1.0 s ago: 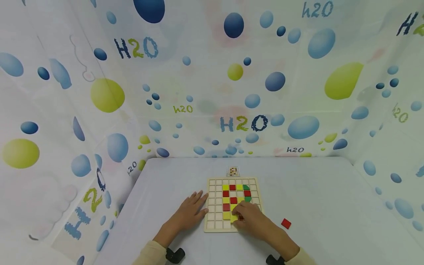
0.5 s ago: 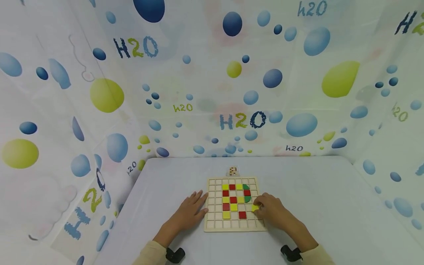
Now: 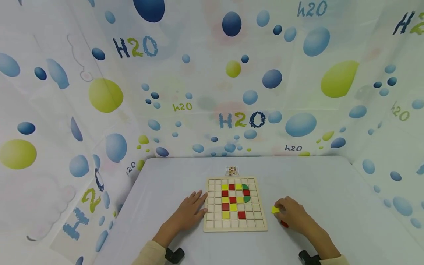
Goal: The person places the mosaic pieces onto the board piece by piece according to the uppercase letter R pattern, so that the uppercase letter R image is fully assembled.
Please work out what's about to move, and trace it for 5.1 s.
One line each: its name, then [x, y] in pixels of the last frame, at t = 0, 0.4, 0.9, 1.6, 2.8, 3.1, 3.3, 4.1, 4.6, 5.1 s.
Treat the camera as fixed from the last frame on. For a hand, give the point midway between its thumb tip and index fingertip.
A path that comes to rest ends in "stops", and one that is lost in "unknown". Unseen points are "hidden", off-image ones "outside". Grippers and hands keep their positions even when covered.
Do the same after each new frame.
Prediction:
yellow square mosaic tile: [275, 210] [275, 211] [275, 211] [275, 211] [275, 211] [275, 211] [275, 211] [275, 211] [275, 211] [263, 212]
red square mosaic tile: [284, 224] [287, 221] [287, 222] [274, 217] [225, 224] stops
right hand: [270, 213] [277, 221] [279, 223] [267, 220] [219, 227] [220, 227] [221, 227] [266, 209] [268, 213] [256, 213]

